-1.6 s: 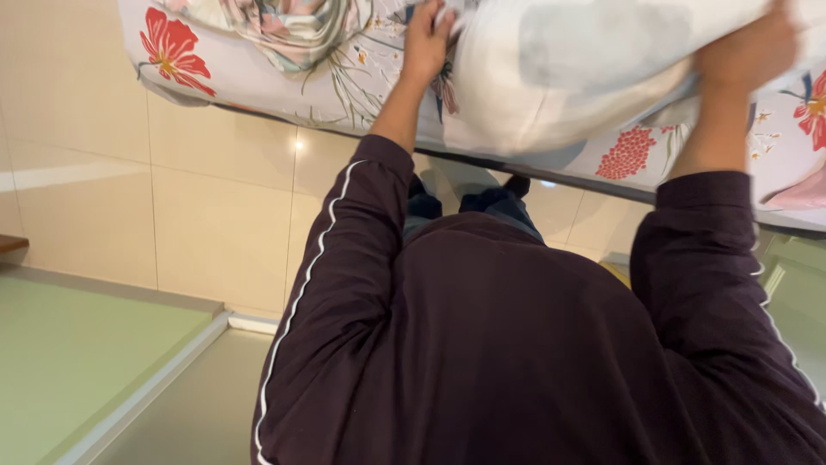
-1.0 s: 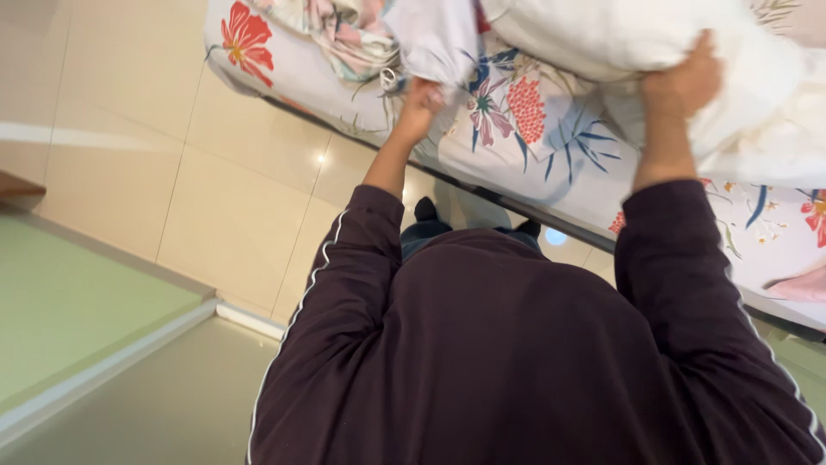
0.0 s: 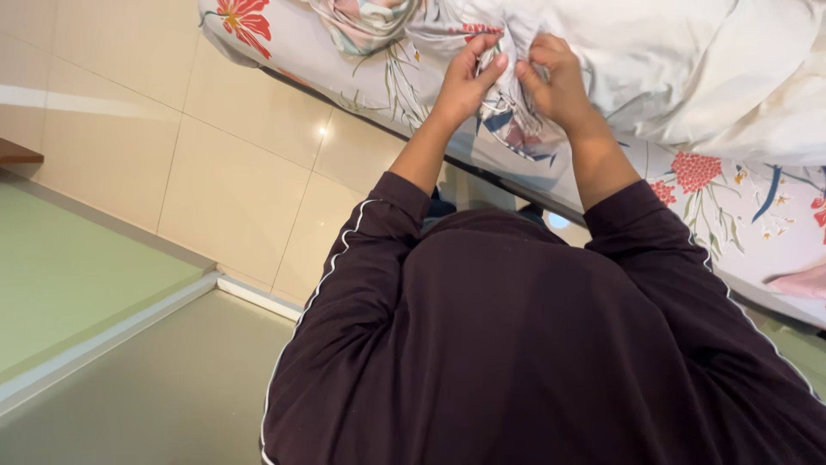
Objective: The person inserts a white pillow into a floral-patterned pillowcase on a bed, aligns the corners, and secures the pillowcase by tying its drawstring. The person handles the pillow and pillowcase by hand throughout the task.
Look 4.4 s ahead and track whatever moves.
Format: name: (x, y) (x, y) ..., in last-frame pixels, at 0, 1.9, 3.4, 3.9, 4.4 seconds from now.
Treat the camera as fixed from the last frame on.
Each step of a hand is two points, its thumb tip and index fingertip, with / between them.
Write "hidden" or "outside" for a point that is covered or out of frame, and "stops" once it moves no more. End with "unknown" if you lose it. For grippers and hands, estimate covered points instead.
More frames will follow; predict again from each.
floral drawstring pillowcase: (506, 71) (522, 87) hidden (411, 68) (428, 54)
right hand: (516, 72)/(524, 70) (599, 5)/(590, 5) (476, 108)/(489, 57) (471, 123)/(476, 113) unknown

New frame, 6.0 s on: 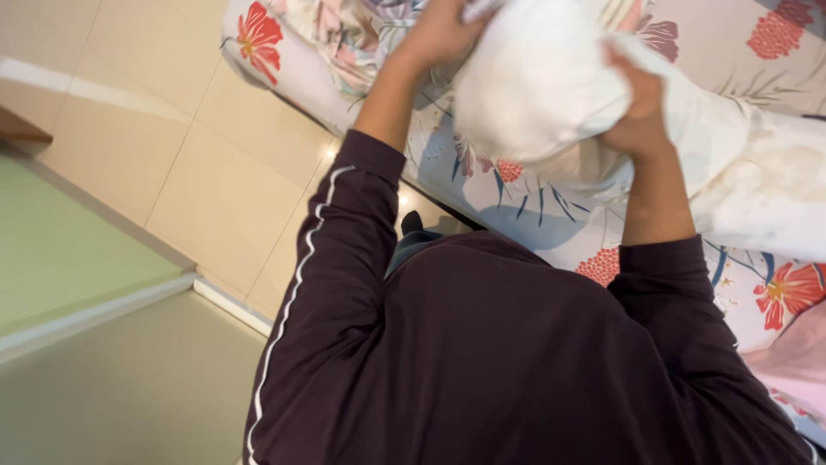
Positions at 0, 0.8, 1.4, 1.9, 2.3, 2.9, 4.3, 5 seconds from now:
white bolster pillow: (697, 149) (684, 170) (692, 157) (658, 155) (670, 154) (711, 118) (658, 181) (716, 184)
floral drawstring pillowcase: (413, 19) (477, 58) (484, 78) (441, 84) (451, 104) (460, 71) (442, 107) (526, 119)
left hand: (478, 18)/(478, 3) (432, 99)/(440, 80) (532, 169)/(523, 162) (455, 128)/(451, 125) (471, 156)/(468, 157) (494, 134)/(479, 84) (506, 181)/(502, 163) (457, 115)/(449, 111)
right hand: (568, 101)/(593, 46) (521, 96)/(528, 81) (602, 30)/(597, 19) (483, 147)/(475, 129) (538, 138)/(540, 94) (573, 166)/(580, 122) (497, 90)/(494, 104) (643, 110)/(644, 108)

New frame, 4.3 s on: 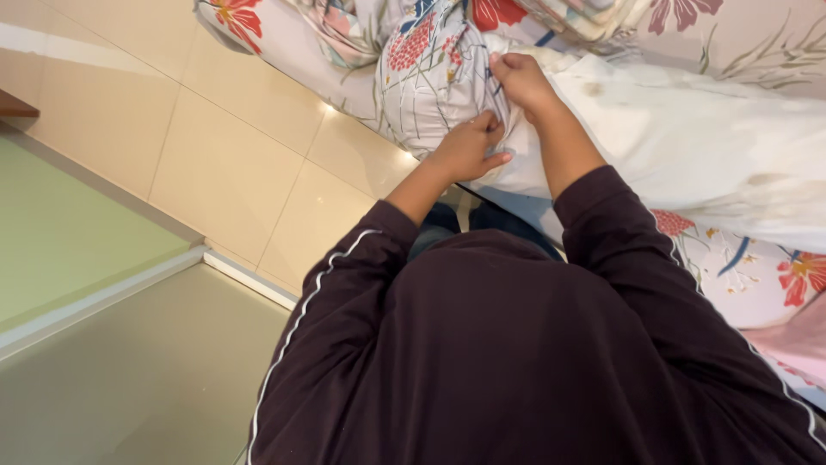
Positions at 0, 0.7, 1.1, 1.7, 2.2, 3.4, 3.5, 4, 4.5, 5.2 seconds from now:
white bolster pillow: (671, 149) (731, 148) (729, 158) (755, 133) (712, 132) (692, 116) (692, 106) (736, 127) (753, 119) (715, 99)
floral drawstring pillowcase: (436, 75) (527, 84) (536, 93) (528, 88) (499, 69) (437, 79) (445, 78) (523, 79) (539, 66) (445, 54)
left hand: (506, 152)/(502, 133) (453, 83)/(444, 79) (473, 145)/(452, 84) (515, 58)/(489, 34) (489, 127)/(475, 114) (519, 140)/(524, 120) (528, 146)/(537, 122) (478, 101)/(469, 77) outside (491, 78)/(498, 78)
right hand: (495, 53)/(493, 69) (655, 68)/(656, 66) (647, 90)/(641, 98) (720, 137)/(703, 147) (530, 118)/(541, 108) (531, 109)/(517, 85) (524, 89)/(521, 76) (620, 64)/(621, 67) (669, 45)/(649, 49) (558, 53)/(558, 50)

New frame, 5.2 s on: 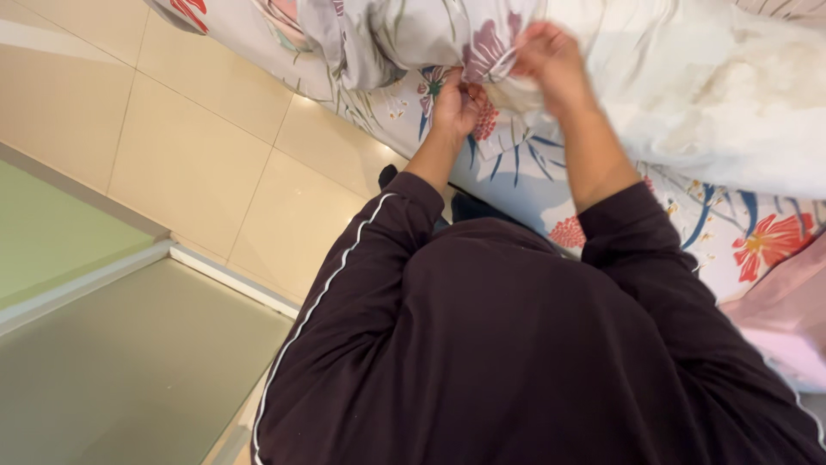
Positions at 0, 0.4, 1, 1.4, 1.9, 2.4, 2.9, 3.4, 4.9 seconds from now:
white bolster pillow: (678, 84) (692, 100) (642, 98) (623, 88) (549, 133) (561, 129) (570, 93) (592, 75) (629, 135)
floral drawstring pillowcase: (413, 39) (446, 58) (419, 68) (445, 89) (387, 163) (434, 158) (452, 178) (473, 157) (475, 132)
left hand: (461, 65)/(468, 65) (510, 123)/(510, 126) (435, 104)/(405, 23) (421, 106)/(400, 78) (425, 136)/(442, 118) (503, 79)/(513, 73) (502, 74)/(511, 63) (518, 57)/(528, 48) (589, 100)/(571, 97)
right hand: (525, 37)/(525, 34) (575, 44)/(580, 47) (486, 53)/(479, 50) (525, 53)/(531, 55) (449, 142)/(459, 144) (512, 193)/(522, 192) (562, 167)/(561, 165) (535, 136)/(566, 126) (567, 114)/(578, 124)

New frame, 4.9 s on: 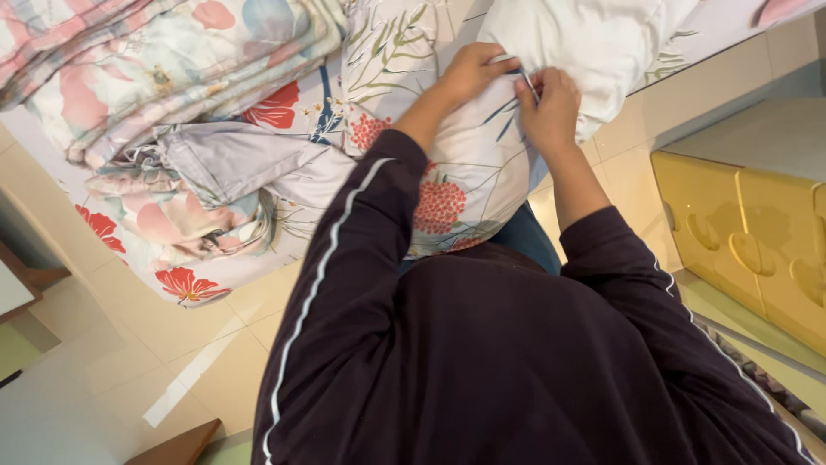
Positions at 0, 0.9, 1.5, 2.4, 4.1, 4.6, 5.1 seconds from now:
white bolster pillow: (574, 45) (556, 57) (554, 42) outside outside outside outside
floral drawstring pillowcase: (465, 174) (531, 190) (517, 173) (509, 75) (498, 131) (456, 111) (444, 86)
left hand: (514, 59)/(500, 71) (505, 109)/(505, 102) (493, 57)/(477, 64) outside (416, 127)/(376, 112) (459, 175)/(432, 171) unknown
right hand: (509, 93)/(526, 87) (623, 73)/(623, 80) (573, 89)/(587, 95) outside unknown

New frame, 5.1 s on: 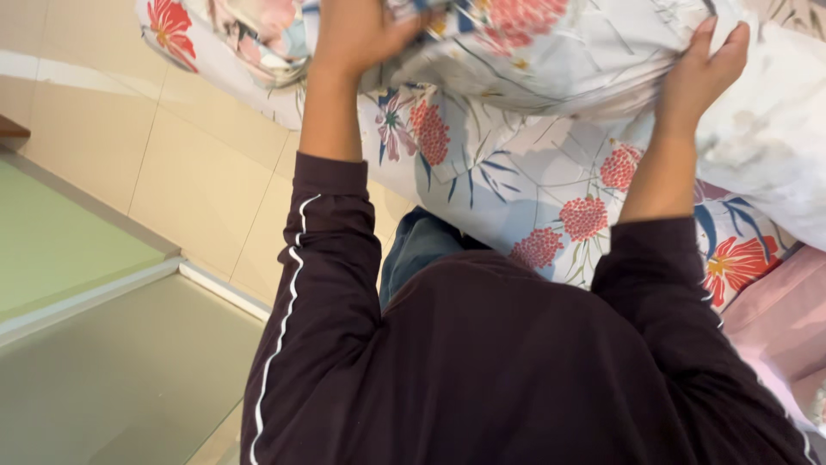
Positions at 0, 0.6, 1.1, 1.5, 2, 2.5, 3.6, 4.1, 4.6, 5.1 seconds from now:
white bolster pillow: (736, 103) (683, 104) (683, 90) (686, 93) (747, 107) (700, 74) (773, 147) (728, 131) (642, 132) (653, 155)
floral drawstring pillowcase: (542, 52) (495, 78) (471, 79) (487, 81) (523, 78) (506, 90) (557, 127) (526, 101) (476, 90) (474, 90)
right hand: (704, 28)/(710, 27) (631, 47)/(626, 44) (626, 27)/(639, 20) (603, 37)/(615, 42) (686, 42)/(694, 47) outside (725, 63)/(728, 74) (618, 53)/(640, 59) (558, 162)/(569, 161) (589, 69)/(592, 84)

